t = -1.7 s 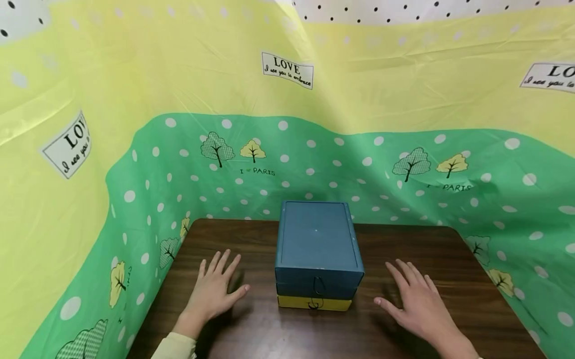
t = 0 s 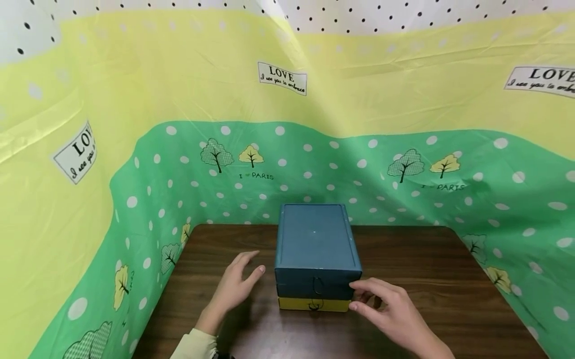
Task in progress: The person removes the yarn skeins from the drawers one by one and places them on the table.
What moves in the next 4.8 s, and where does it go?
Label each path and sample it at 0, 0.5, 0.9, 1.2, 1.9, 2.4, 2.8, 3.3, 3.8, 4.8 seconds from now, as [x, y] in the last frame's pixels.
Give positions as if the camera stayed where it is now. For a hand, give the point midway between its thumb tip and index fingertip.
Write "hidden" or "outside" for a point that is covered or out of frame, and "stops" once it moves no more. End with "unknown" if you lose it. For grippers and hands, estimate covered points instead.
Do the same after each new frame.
blue drawer with black loop pull: [317, 278] [317, 278] [317, 278] [317, 278] [317, 279] [317, 281] [317, 286] [318, 294] [320, 306] [321, 328]
left hand: [270, 261] [275, 255] [279, 247] [282, 246] [289, 241] stops
right hand: [360, 298] [354, 298] [344, 300] [337, 301] [326, 302] [328, 304] [329, 311] [328, 322] [331, 336] outside

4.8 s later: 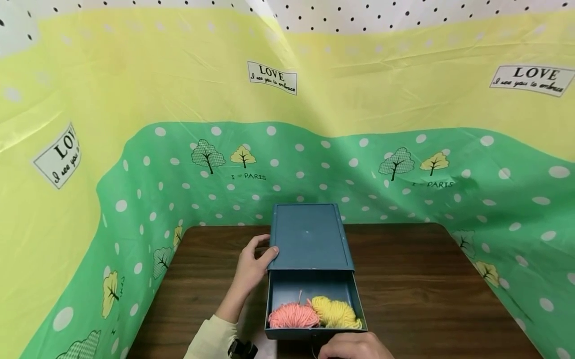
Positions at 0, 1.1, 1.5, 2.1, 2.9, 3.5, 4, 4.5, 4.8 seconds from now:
yellow yarn skein: [335, 312] [335, 312] [335, 312] [327, 310] [324, 308] [327, 302] [334, 293] [357, 276] [372, 272]
right hand: outside [344, 329] [336, 308] [327, 309] [325, 309] [326, 299] [332, 286] [360, 269] [376, 262]

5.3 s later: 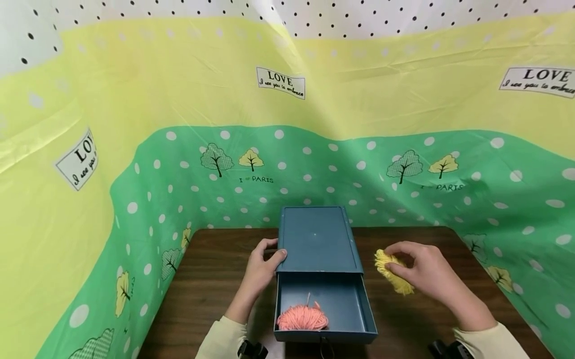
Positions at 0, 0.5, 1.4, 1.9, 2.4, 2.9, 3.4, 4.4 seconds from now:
yellow yarn skein: [394, 272] [391, 285] [382, 299] stops
right hand: [395, 263] [391, 276] [385, 293] [383, 293] [388, 284] [384, 271] [373, 265] [332, 292]

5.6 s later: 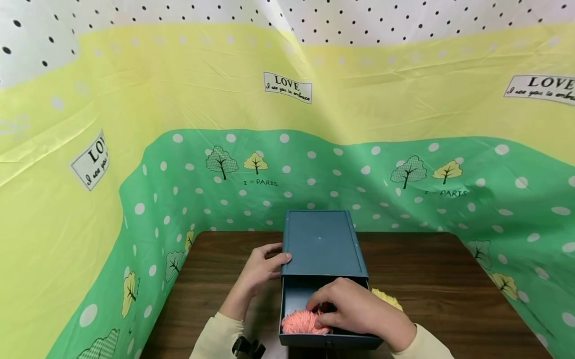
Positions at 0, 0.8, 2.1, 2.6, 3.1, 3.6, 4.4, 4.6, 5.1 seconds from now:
pink yarn skein: [305, 323] [308, 317] [333, 299] [348, 288] [372, 278] [396, 275] [412, 285] [414, 289] [417, 293]
right hand: [318, 320] [317, 317] [347, 299] [364, 290] [388, 282] [413, 281] [426, 292] [428, 295] [430, 299]

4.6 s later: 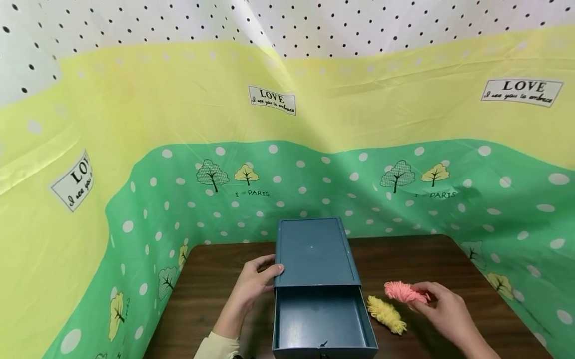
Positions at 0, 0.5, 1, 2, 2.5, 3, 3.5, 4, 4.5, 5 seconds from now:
pink yarn skein: [405, 293] [409, 297] [413, 308] [411, 313] stops
right hand: [422, 299] [424, 303] [427, 314] [412, 299] [394, 302] [377, 317] [364, 341] outside outside outside

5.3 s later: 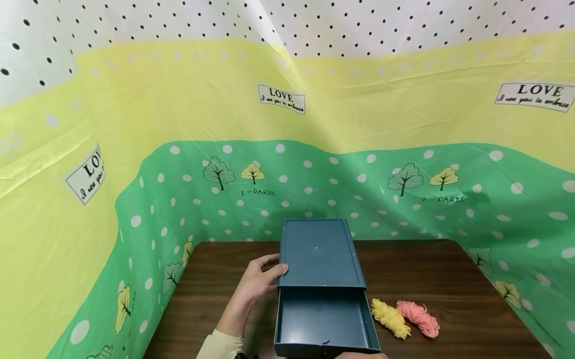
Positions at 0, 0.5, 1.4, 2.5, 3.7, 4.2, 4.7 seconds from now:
blue drawer with black loop pull: [327, 342] [326, 329] [323, 302] [322, 295] stops
right hand: outside outside [333, 325] [342, 314] [332, 335] [329, 336] [332, 345]

